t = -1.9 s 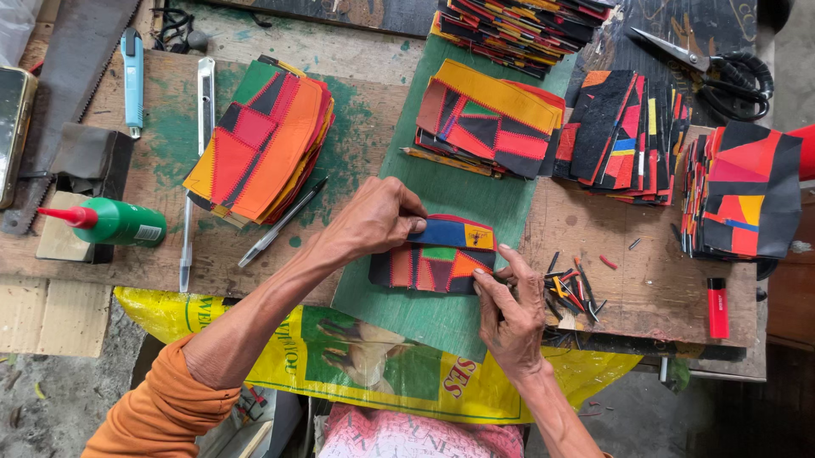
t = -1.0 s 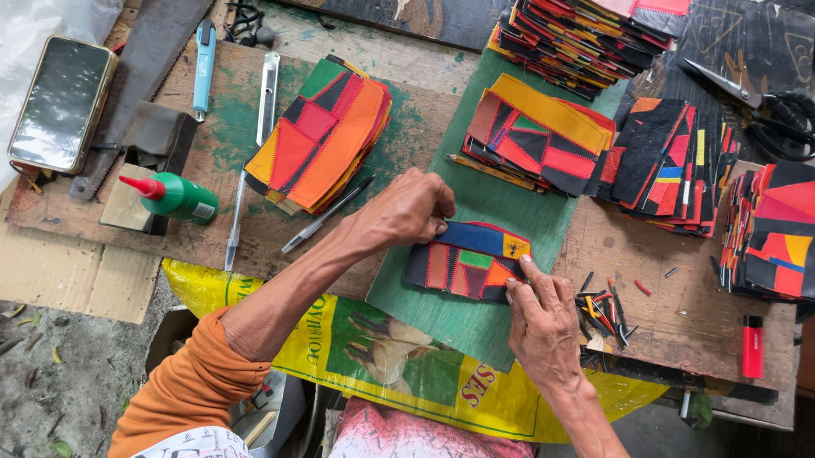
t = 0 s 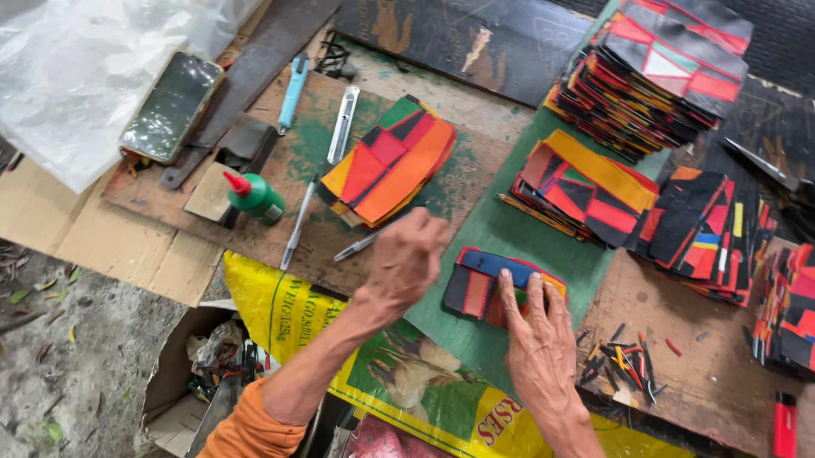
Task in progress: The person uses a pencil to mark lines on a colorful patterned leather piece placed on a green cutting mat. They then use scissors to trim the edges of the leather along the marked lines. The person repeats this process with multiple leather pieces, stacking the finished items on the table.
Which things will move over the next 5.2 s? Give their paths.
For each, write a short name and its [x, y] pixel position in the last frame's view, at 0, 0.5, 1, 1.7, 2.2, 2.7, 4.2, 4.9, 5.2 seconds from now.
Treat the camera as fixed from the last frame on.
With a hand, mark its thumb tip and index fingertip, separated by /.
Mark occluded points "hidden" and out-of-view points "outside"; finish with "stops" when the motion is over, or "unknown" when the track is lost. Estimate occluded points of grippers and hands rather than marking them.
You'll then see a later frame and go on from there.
blue and yellow template strip: [509, 270] [511, 267] [519, 269] [479, 259] [475, 260] [478, 259] [536, 278] [508, 269] [506, 269]
patchwork leather piece with red band: [494, 293] [493, 291] [495, 291] [474, 278] [472, 275] [478, 273] [482, 302] [490, 292] [493, 291]
yellow pencil: [536, 215] [534, 235] [507, 181] [606, 267] [615, 272] [594, 257] [561, 240] [468, 216] [461, 216]
left hand: [446, 241]/[445, 238] [499, 213]/[500, 211] [496, 203]/[496, 192] [587, 289]/[588, 278] [581, 288]/[593, 279] [584, 277]/[582, 263] [547, 258]/[552, 253] [474, 236]/[470, 232] [464, 236]/[462, 229]
right hand: [524, 332]/[505, 273] [519, 325]/[505, 272] [512, 316]/[511, 271] [490, 312]/[498, 277] [494, 316]/[502, 282] [501, 314]/[503, 279] [498, 321]/[495, 275] [501, 312]/[487, 260] [500, 313]/[486, 260]

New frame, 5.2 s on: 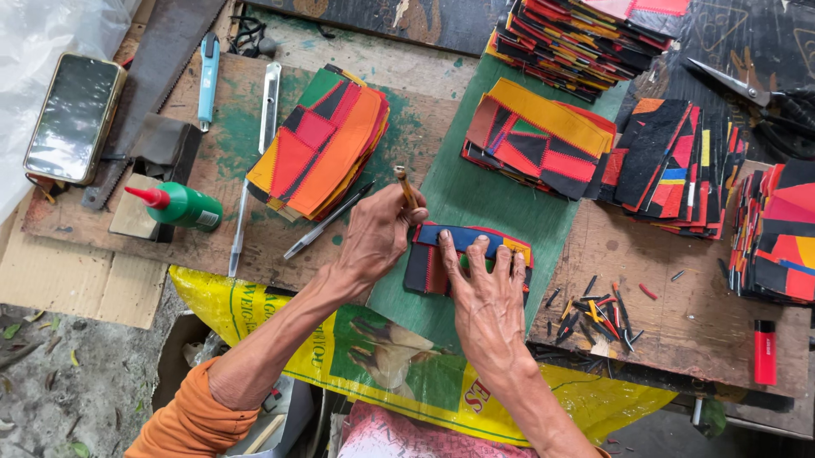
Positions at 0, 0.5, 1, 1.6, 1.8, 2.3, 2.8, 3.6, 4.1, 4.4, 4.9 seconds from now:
blue and yellow template strip: [470, 239] [470, 240] [470, 241] [471, 241] [474, 240] [477, 237] [519, 253] [428, 243] [522, 235] stops
patchwork leather piece with red band: [458, 265] [461, 264] [462, 266] [464, 266] [468, 264] [470, 263] [471, 270] [464, 278] [472, 272] [473, 266] [479, 268]
yellow pencil: [407, 191] [412, 204] [417, 217] [420, 203] [430, 202] [431, 215] [525, 210] [538, 246] [391, 220] [401, 218] [429, 226]
left hand: [420, 211]/[416, 204] [424, 219]/[420, 209] [422, 231]/[419, 222] [433, 224]/[431, 216] [440, 225]/[435, 217] [443, 236]/[442, 225] [531, 234]/[529, 224] [509, 262]/[524, 251] [421, 226]/[420, 226] [427, 228]/[426, 227] [442, 233]/[437, 227]
right hand: [469, 286]/[446, 233] [469, 287]/[445, 235] [470, 288]/[446, 235] [473, 291]/[451, 235] [474, 292]/[454, 236] [474, 289]/[457, 234] [454, 291]/[457, 250] [459, 296]/[459, 260] [534, 265]/[544, 243] stops

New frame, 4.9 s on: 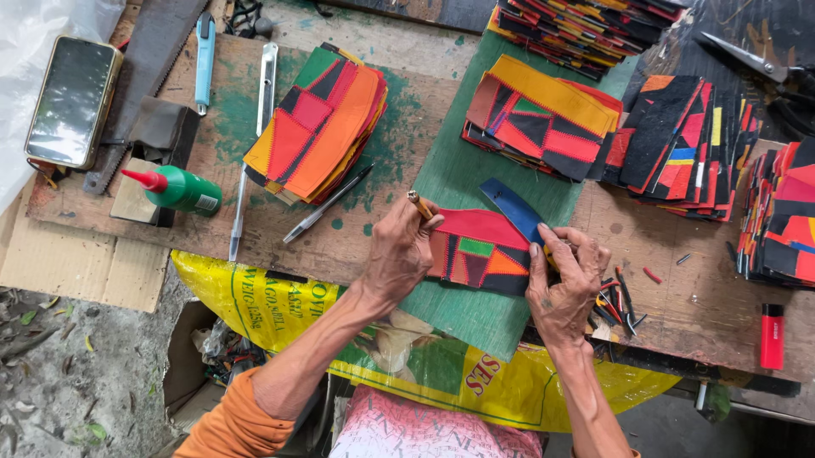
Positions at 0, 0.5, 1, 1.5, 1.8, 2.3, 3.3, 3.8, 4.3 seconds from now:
blue and yellow template strip: [518, 215] [530, 218] [535, 216] [541, 209] [528, 191] [543, 216] [561, 226] [532, 259] [491, 239]
patchwork leather piece with red band: [474, 251] [481, 251] [487, 255] [447, 244] [464, 253] [535, 115] [541, 124] stops
patchwork leather piece with orange band: [313, 121] [313, 121] [313, 121] [313, 121] [313, 121] [337, 118] [461, 240] [485, 273] [480, 259]
yellow pencil: [423, 209] [469, 237] [487, 207] [537, 220] [504, 194] [336, 74] [383, 225] [461, 227] [482, 204]
left hand: [437, 215]/[431, 209] [448, 235]/[450, 225] [505, 222]/[506, 217] [521, 254]/[526, 232] [509, 227]/[515, 201] [349, 123]/[309, 76] [409, 245]/[407, 258] [444, 243]/[453, 213] [459, 220]/[468, 213]
right hand: [535, 248]/[542, 227] [531, 256]/[541, 235] [534, 255]/[546, 234] [524, 269]/[535, 236] [514, 259]/[524, 227] [577, 120]/[609, 83] [582, 267]/[591, 253] [596, 282]/[589, 267] [518, 302]/[518, 291]

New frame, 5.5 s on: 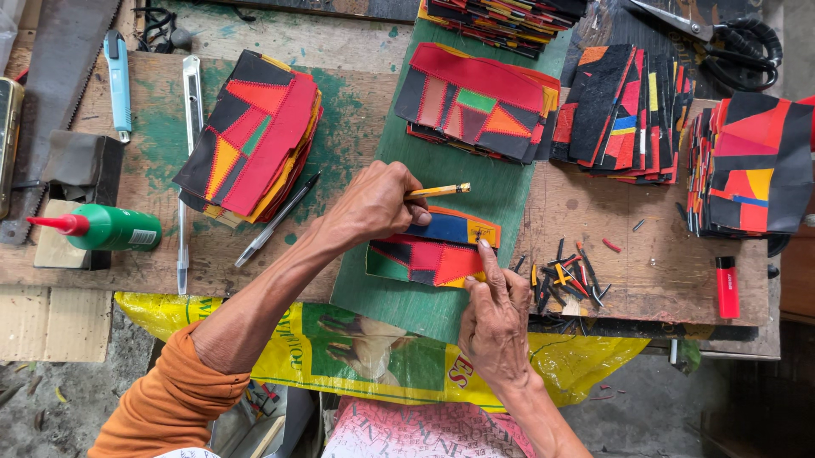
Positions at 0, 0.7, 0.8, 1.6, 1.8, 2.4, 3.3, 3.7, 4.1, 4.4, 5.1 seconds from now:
blue and yellow template strip: [452, 228] [442, 228] [441, 226] [441, 226] [441, 227] [443, 227] [401, 222] [399, 220] [394, 223] [437, 231] [389, 223]
patchwork leather piece with orange band: [432, 253] [429, 253] [428, 252] [426, 253] [425, 254] [423, 253] [398, 236] [398, 233] [395, 235] [430, 253] [431, 251]
yellow pencil: [436, 192] [423, 190] [424, 190] [432, 198] [434, 197] [458, 113] [527, 215] [528, 205] [513, 213] [383, 201] [488, 180]
left hand: [424, 217]/[420, 206] [391, 213]/[404, 205] [387, 209]/[405, 205] [395, 210]/[399, 204] [396, 211]/[402, 205] [457, 164]/[449, 169] [510, 232]/[511, 224] [513, 226]/[514, 215] [492, 225]/[505, 218] [395, 214]/[397, 205] [496, 204]/[493, 199]
right hand: [477, 297]/[473, 286] [476, 304]/[472, 284] [478, 304]/[472, 284] [473, 304]/[464, 263] [458, 285]/[439, 229] [439, 277]/[439, 231] [428, 276]/[432, 249] [431, 275]/[433, 242] [433, 276]/[431, 240] [435, 275]/[415, 225] [427, 276]/[425, 241]

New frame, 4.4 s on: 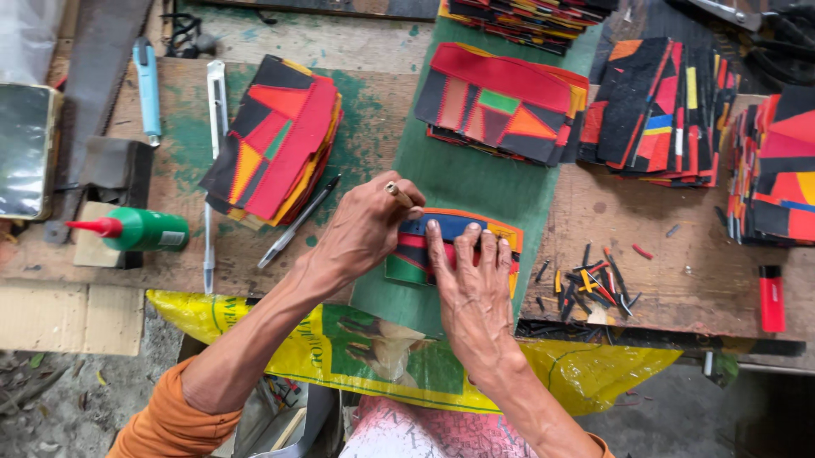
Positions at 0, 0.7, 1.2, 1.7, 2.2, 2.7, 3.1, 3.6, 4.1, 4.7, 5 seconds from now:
blue and yellow template strip: [458, 229] [408, 220] [410, 219] [455, 226] [456, 227] [456, 227] [459, 227] [463, 231] [405, 214] [477, 224] [489, 210]
patchwork leather piece with orange band: [451, 252] [451, 249] [415, 234] [448, 250] [449, 251] [451, 251] [454, 251] [459, 253] [451, 245] [467, 250] [449, 246]
yellow pencil: [404, 198] [513, 178] [522, 201] [383, 209] [393, 207] [385, 192] [403, 192] [435, 211] [514, 196] [482, 163] [371, 190]
left hand: [416, 211]/[417, 203] [521, 204]/[518, 199] [517, 224]/[518, 214] [400, 215]/[397, 206] [403, 217]/[397, 212] [405, 208]/[400, 202] [419, 213]/[413, 208] [433, 224]/[431, 217] [510, 223]/[512, 214] [495, 195]/[499, 186] [403, 202]/[403, 202]
right hand: [455, 274]/[436, 223] [447, 275]/[447, 239] [451, 277]/[449, 240] [457, 273]/[434, 220] [459, 273]/[434, 220] [457, 272]/[436, 221] [457, 271]/[437, 219] [457, 271]/[442, 222] [443, 277]/[445, 239] [464, 272]/[456, 229] [518, 244]/[512, 216]

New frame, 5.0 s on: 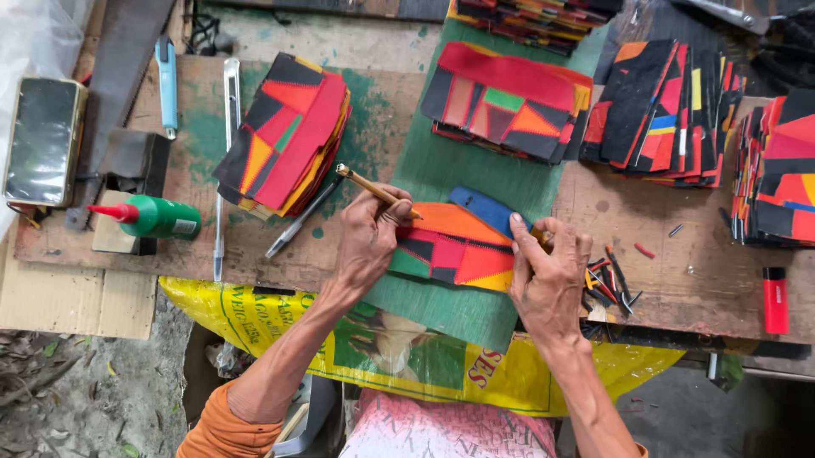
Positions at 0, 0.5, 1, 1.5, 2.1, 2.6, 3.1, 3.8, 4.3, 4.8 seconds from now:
blue and yellow template strip: [494, 214] [492, 214] [500, 216] [510, 210] [509, 209] [533, 213] [544, 218] [543, 200] stops
patchwork leather piece with orange band: [452, 247] [453, 247] [461, 249] [470, 247] [455, 247] [445, 242] [472, 242] [464, 250] [423, 188] [462, 233]
yellow pencil: [377, 191] [385, 199] [410, 205] [444, 203] [476, 205] [516, 230] [468, 190] [448, 223] [343, 184] [442, 277]
black-handled scissors: [764, 28] [764, 28] [764, 28] [764, 28] [764, 28] [764, 28] [764, 28] [793, 27] outside [557, 363]
left hand: [408, 203]/[408, 204] [409, 209]/[410, 209] [423, 216]/[417, 211] [441, 222]/[443, 213] [496, 224]/[495, 219] [505, 242]/[502, 232] [430, 206]/[447, 176] [423, 240]/[432, 205] [414, 235]/[411, 214] [505, 263]/[500, 286]
right hand: [520, 247]/[514, 219] [517, 246]/[514, 220] [521, 246]/[522, 222] [525, 246]/[531, 220] [525, 246]/[530, 218] [544, 251]/[554, 224] [570, 250]/[578, 223] outside outside [518, 390]/[510, 380]

